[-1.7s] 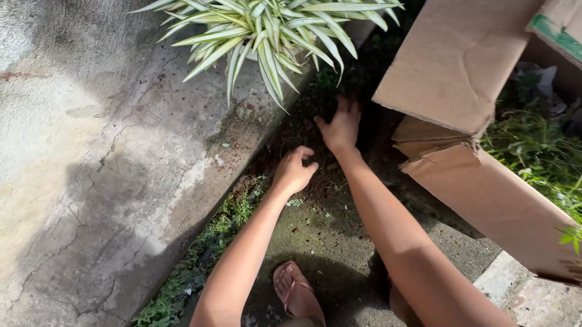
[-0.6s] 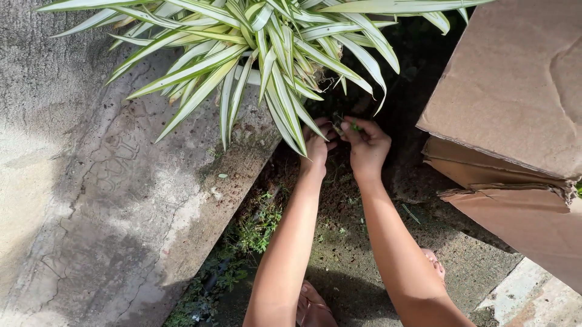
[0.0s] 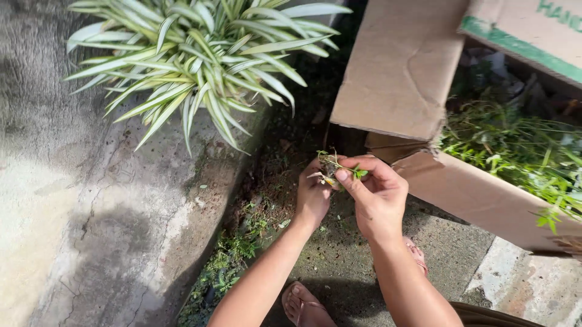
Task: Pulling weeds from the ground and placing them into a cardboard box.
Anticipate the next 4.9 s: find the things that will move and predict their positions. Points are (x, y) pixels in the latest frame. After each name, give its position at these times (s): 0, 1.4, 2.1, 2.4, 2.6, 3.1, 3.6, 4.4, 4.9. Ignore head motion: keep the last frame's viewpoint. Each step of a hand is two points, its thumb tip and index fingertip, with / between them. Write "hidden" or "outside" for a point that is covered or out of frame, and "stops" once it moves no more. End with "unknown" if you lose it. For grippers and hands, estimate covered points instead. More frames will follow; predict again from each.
left hand: (335, 174)/(340, 161) (437, 156)/(426, 136) (297, 137)/(291, 126) (298, 133)/(297, 129) (295, 136)/(295, 129) (290, 134)/(289, 126) (296, 135)/(295, 128) (294, 139)/(292, 131) (287, 155)/(285, 144)
right hand: (345, 174)/(348, 164) (479, 171)/(499, 150) (290, 109)/(311, 80) (307, 101)/(307, 91) (311, 111)/(307, 106) (299, 112)/(310, 99) (310, 116)/(310, 112) (296, 103)/(298, 99) (306, 128)/(309, 125)

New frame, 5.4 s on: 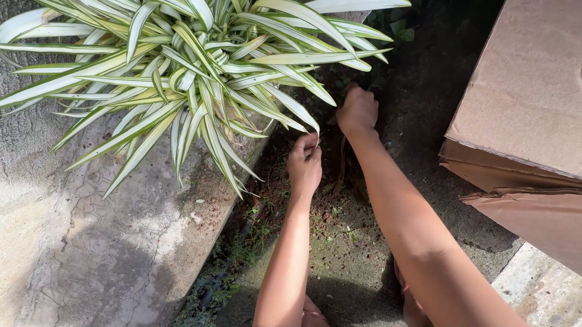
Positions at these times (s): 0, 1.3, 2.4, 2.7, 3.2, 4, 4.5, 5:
bunch of leafy green weeds: hidden (349, 97) hidden hidden (354, 137) (330, 112) (336, 150) (569, 244)
left hand: (319, 148)/(318, 136) (325, 138)/(326, 127) (297, 167)/(296, 160) (298, 168)/(298, 162) (300, 172)/(301, 164) (302, 169)/(303, 161) (296, 176)/(297, 166) (327, 174)/(321, 161)
right hand: (342, 109)/(347, 93) (348, 104)/(352, 103) (287, 122)/(297, 106) (297, 116)/(304, 110) (339, 139)/(342, 138) (325, 111)/(327, 105) (326, 153)/(328, 147) (519, 228)/(544, 227)

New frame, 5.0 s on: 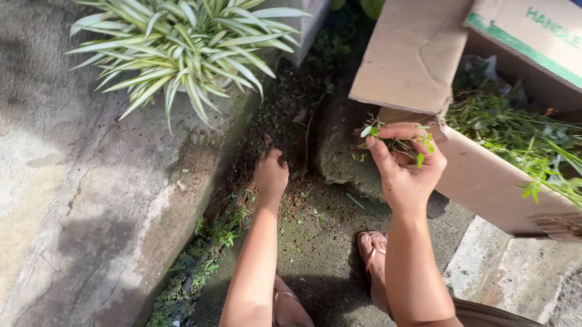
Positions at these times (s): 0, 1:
bunch of leafy green weeds: (395, 142) (538, 179)
left hand: (286, 161)/(282, 152) (450, 158)/(466, 144)
right hand: (372, 138)/(382, 135) (519, 165)/(540, 175)

